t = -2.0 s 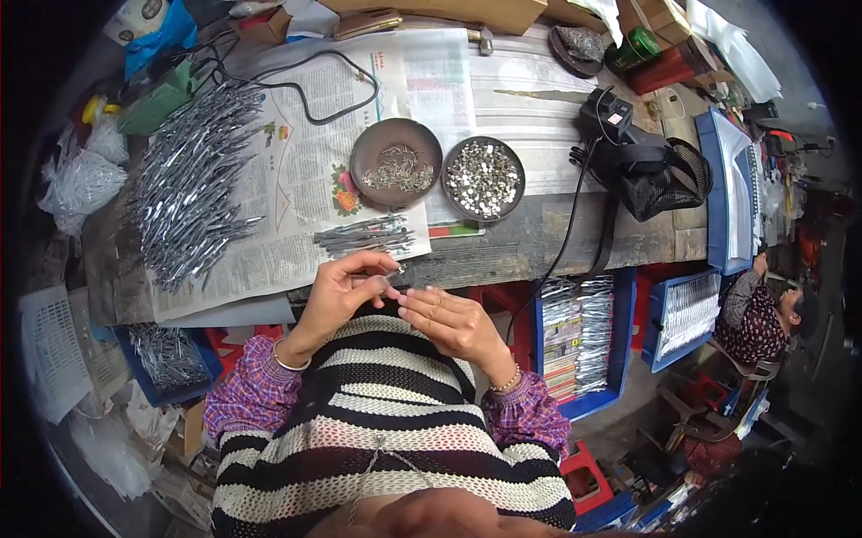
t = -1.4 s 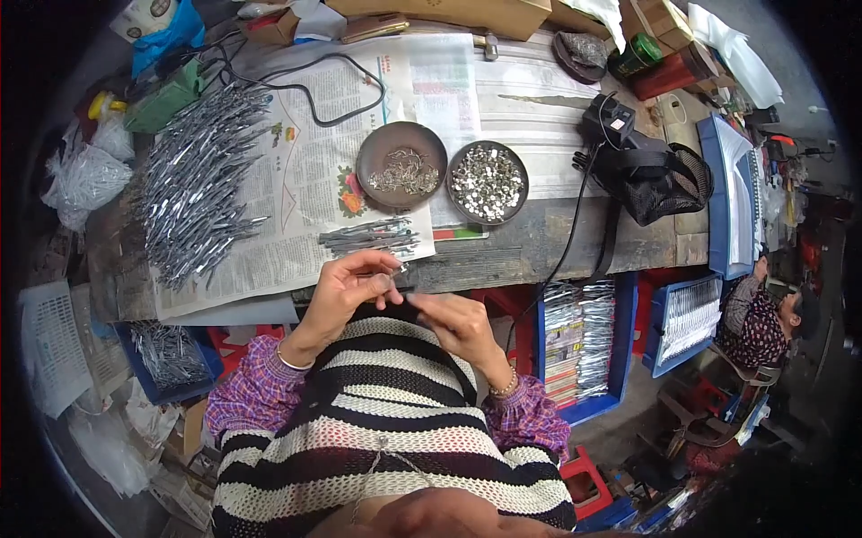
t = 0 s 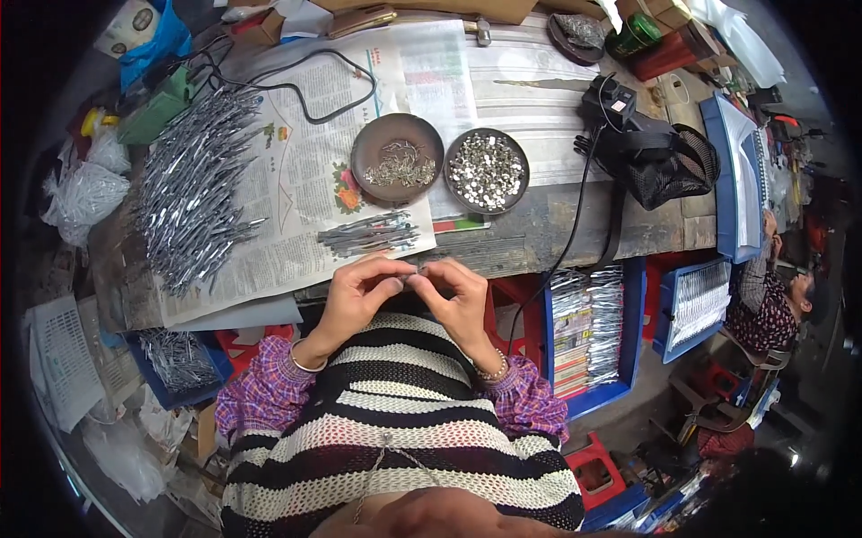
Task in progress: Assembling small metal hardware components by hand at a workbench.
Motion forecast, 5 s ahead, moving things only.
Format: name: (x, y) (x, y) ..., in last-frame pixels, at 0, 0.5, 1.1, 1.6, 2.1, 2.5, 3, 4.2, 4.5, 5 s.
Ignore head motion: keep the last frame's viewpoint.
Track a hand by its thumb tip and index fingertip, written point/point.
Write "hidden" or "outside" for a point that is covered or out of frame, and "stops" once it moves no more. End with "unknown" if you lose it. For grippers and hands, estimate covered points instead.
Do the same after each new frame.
slim metal tweezer-like piece: (407, 277) (407, 275) (392, 257) (379, 229) hidden hidden hidden hidden hidden hidden
slim metal tweezer-like piece: hidden hidden hidden hidden (255, 225) (239, 224) hidden (423, 294) (422, 285) (407, 263)
left hand: (398, 283)/(409, 270) (397, 283)/(407, 269) (381, 260)/(392, 249) (365, 237)/(367, 225) (245, 238)/(248, 224) (232, 233)/(231, 224) (405, 272)/(414, 261) (375, 165)/(382, 160) (368, 180)/(378, 173) (390, 257)/(392, 246)
right hand: (417, 276)/(421, 275) (424, 272)/(415, 278) (422, 275)/(420, 270) (421, 283)/(417, 279) (418, 283)/(414, 278) (410, 287)/(407, 280) (408, 286)/(404, 265) (423, 309)/(412, 288) (421, 299)/(411, 278) (409, 279)/(403, 258)

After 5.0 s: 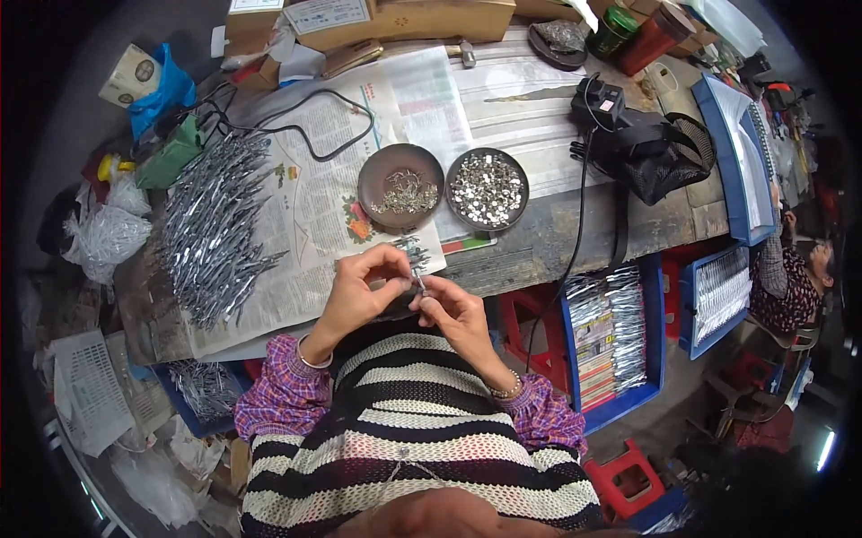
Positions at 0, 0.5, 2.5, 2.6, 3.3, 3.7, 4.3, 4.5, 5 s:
slim metal tweezer-like piece: (420, 285) (415, 289) (386, 296) (383, 294) (391, 284) (398, 280) (415, 280) (417, 283) (438, 282)
left hand: (403, 281)/(404, 270) (401, 285)/(400, 271) (381, 277)/(385, 273) (382, 278)/(385, 276) (397, 289)/(396, 278) (401, 291)/(401, 275) (407, 290)/(412, 270) (407, 292)/(414, 277) (424, 293)/(431, 276)
right hand: (424, 301)/(417, 281) (421, 304)/(417, 283) (481, 265)/(480, 248) (493, 259)/(492, 241) (500, 239)/(500, 225) (501, 238)/(504, 225) (436, 285)/(437, 276) (424, 287)/(427, 280) (446, 285)/(454, 277)

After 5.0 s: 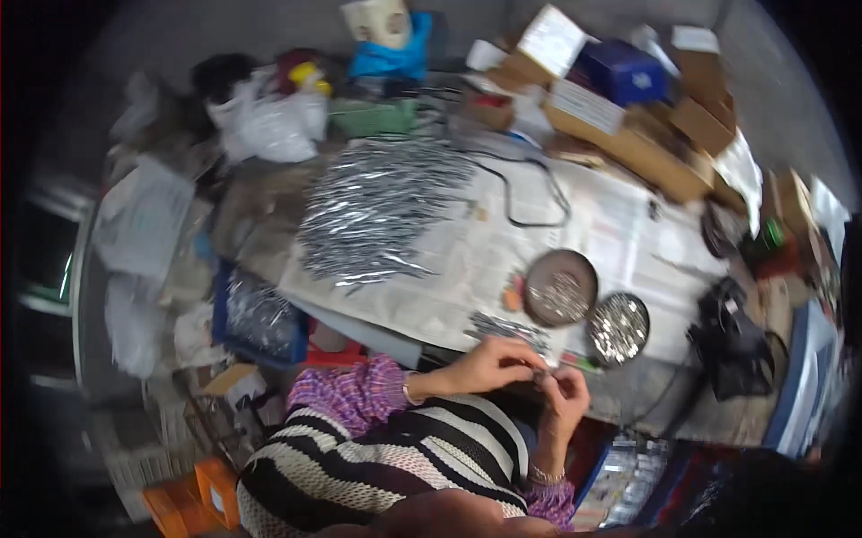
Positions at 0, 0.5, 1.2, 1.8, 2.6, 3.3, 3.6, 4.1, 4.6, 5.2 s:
slim metal tweezer-like piece: (541, 374) (538, 369) (544, 370) (535, 371) (524, 369) (526, 366) (501, 365) (398, 343) (403, 350) (526, 322)
left hand: (528, 377)/(541, 367) (524, 372)/(537, 361) (527, 373)/(544, 363) (519, 375)/(536, 366) (513, 371)/(527, 366) (510, 373)/(523, 367) (491, 365)/(501, 359) (397, 342)/(391, 345) (402, 346)/(402, 344) (514, 323)/(525, 314)
right hand: (543, 379)/(553, 376) (541, 371)/(551, 371) (543, 372)/(546, 369) (546, 370)/(537, 370) (535, 370)/(540, 362) (552, 374)/(550, 370) (552, 379)/(544, 380) (549, 373)/(543, 368) (548, 374)/(542, 368) (542, 378)/(533, 369)

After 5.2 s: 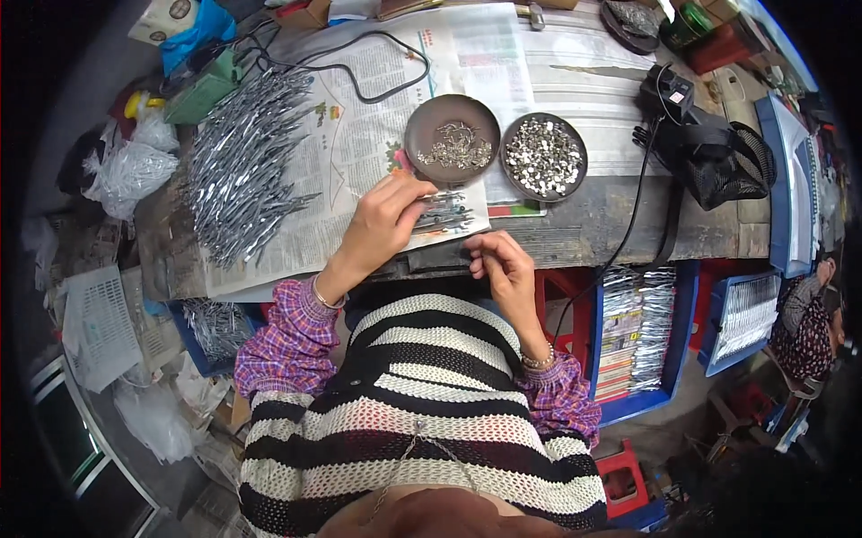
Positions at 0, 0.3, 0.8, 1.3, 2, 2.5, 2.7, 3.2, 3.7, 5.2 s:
slim metal tweezer-like piece: hidden hidden (312, 201) (308, 204) (294, 207) (462, 265) (465, 265) (470, 264) (470, 262) (452, 253)
left hand: (422, 205)/(428, 190) (407, 216)/(410, 204) (312, 208)/(312, 197) (301, 208)/(303, 200) (305, 223)/(297, 210) (432, 193)/(444, 174) (427, 154)/(436, 140) (437, 153)/(438, 146) (434, 209)/(440, 203) (443, 237)/(441, 220)
right hand: (486, 250)/(470, 245) (489, 254)/(476, 251) (471, 263)/(457, 257) (522, 358)/(533, 358) (420, 292)/(403, 268) (461, 268)/(445, 257) (465, 269)/(446, 255) (472, 263)/(455, 249) (473, 258)/(455, 243) (454, 269)/(442, 245)

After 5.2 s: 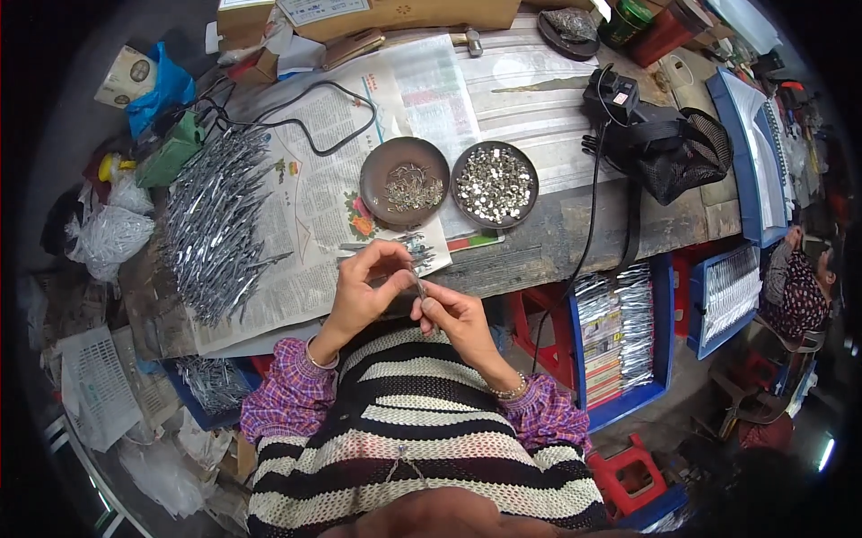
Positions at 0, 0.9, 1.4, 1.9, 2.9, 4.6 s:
slim metal tweezer-like piece: (420, 289) (389, 279) (396, 279) (399, 277) (424, 278) (424, 281)
left hand: (409, 275)/(405, 260) (386, 275)/(390, 273) (395, 277)/(396, 271) (400, 278)/(400, 272) (414, 289)/(421, 272) (416, 292)/(427, 278)
right hand: (424, 304)/(410, 282) (519, 248)/(516, 229) (539, 231)/(528, 197) (529, 229)/(525, 212) (435, 278)/(428, 273) (436, 283)/(432, 283)

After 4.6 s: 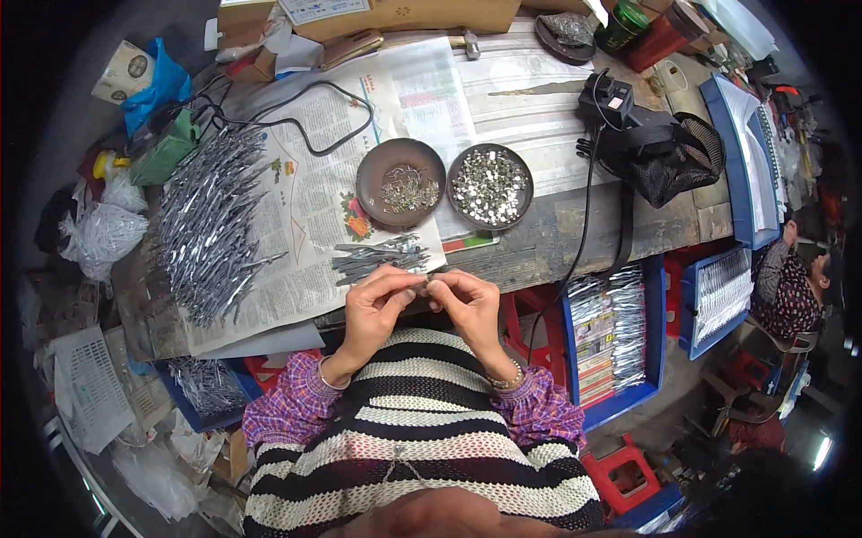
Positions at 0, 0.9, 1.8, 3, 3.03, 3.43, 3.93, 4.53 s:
slim metal tweezer-like piece: (419, 282) (419, 280) (415, 280) (406, 284) (402, 286) (276, 344) (282, 337) (380, 237)
left hand: (411, 293)/(422, 279) (411, 293)/(420, 278) (410, 292)/(420, 279) (399, 293)/(408, 281) (394, 294)/(403, 282) (280, 341)/(278, 339) (284, 337)/(280, 337) (371, 244)/(375, 234)
right hand: (431, 284)/(426, 284) (426, 288)/(425, 283) (438, 273)/(443, 263) (425, 284)/(424, 289) (427, 284)/(425, 289) (431, 283)/(428, 288) (425, 282)/(423, 288) (419, 286)/(421, 288)

